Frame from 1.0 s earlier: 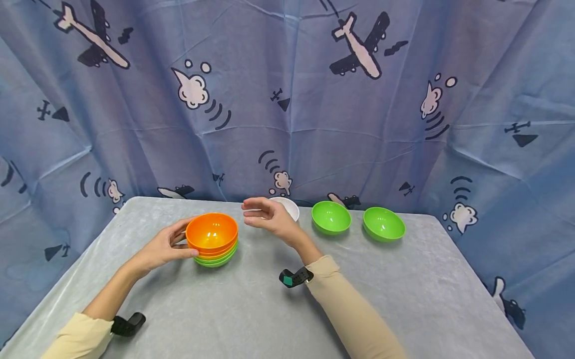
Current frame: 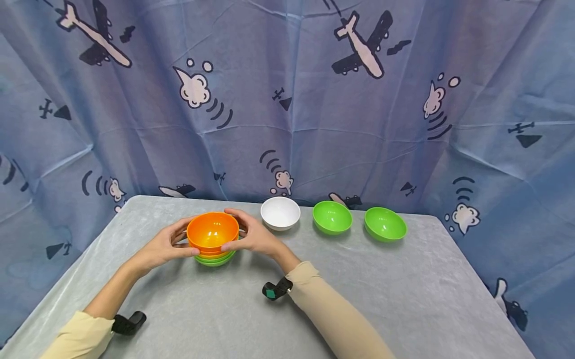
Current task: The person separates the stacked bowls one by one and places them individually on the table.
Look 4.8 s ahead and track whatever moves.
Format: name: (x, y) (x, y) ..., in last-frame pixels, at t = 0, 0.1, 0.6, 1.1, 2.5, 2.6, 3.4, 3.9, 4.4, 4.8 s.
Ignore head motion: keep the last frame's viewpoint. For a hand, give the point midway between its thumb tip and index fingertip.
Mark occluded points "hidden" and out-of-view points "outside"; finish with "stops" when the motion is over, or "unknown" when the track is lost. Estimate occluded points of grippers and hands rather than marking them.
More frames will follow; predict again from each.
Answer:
orange plastic bowl: (213, 231) (213, 231) (213, 231) (213, 230) (238, 217) (241, 218) (283, 216) (314, 219) (361, 221) (397, 218)
right hand: (234, 227) (234, 227) (232, 227) (232, 227) (257, 215) (260, 215) (300, 213) (331, 216) (377, 219) (413, 220)

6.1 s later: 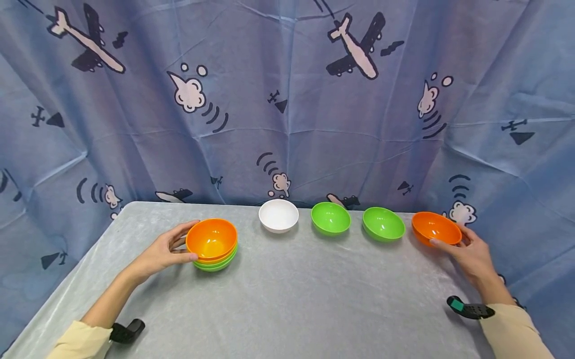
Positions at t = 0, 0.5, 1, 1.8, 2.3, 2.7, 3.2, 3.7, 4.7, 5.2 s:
right hand: (452, 231) (448, 234) (450, 235) (454, 212) (425, 206) (399, 204) (366, 201) (334, 204) (286, 209) (268, 215)

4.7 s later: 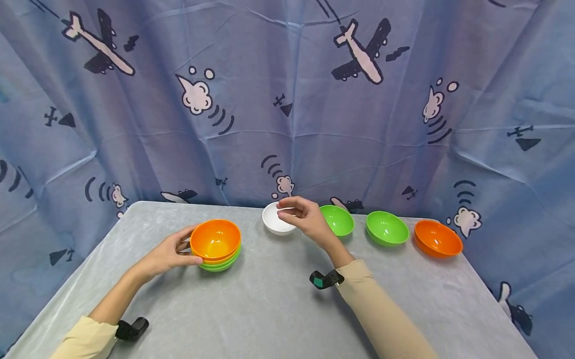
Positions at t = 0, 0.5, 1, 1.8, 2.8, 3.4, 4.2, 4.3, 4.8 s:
orange plastic bowl: (216, 240) (216, 240) (216, 240) (215, 240) (216, 240) (218, 233) (235, 220) (239, 221) (261, 222)
right hand: (289, 211) (272, 217) (255, 225) (236, 235) (233, 236) (236, 229) (254, 219) (257, 219) (277, 220)

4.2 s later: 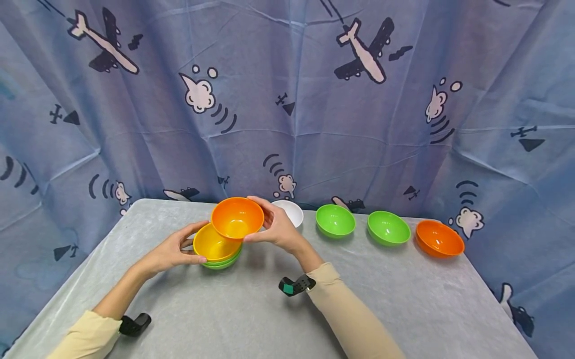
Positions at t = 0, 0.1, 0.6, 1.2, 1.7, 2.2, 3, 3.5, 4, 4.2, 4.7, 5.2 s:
orange plastic bowl: (237, 218) (241, 219) (263, 220) (296, 227) (326, 231) (352, 237) (414, 262) (451, 278) (458, 282) stops
right hand: (256, 217) (259, 218) (279, 219) (310, 225) (339, 231) (367, 236) (429, 260) (465, 276) (473, 281) (474, 282) (474, 256) (455, 238)

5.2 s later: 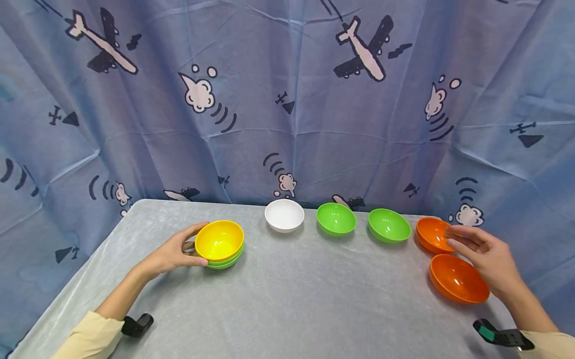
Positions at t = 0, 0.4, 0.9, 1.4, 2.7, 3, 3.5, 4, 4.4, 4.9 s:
right hand: (455, 234) (423, 224) (382, 217) (347, 217) (269, 226) (257, 229) (244, 235) (237, 237) stops

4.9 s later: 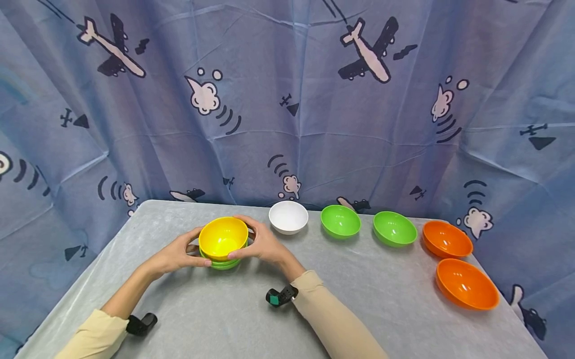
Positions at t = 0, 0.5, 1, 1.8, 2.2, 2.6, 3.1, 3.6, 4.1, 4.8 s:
yellow plastic bowl: (224, 237) (233, 225) (248, 224) (283, 229) (297, 236) (318, 243) (345, 251) (375, 261) (394, 272) (401, 271)
right hand: (241, 235) (251, 224) (266, 223) (300, 228) (313, 234) (333, 241) (360, 249) (390, 259) (408, 270) (417, 270)

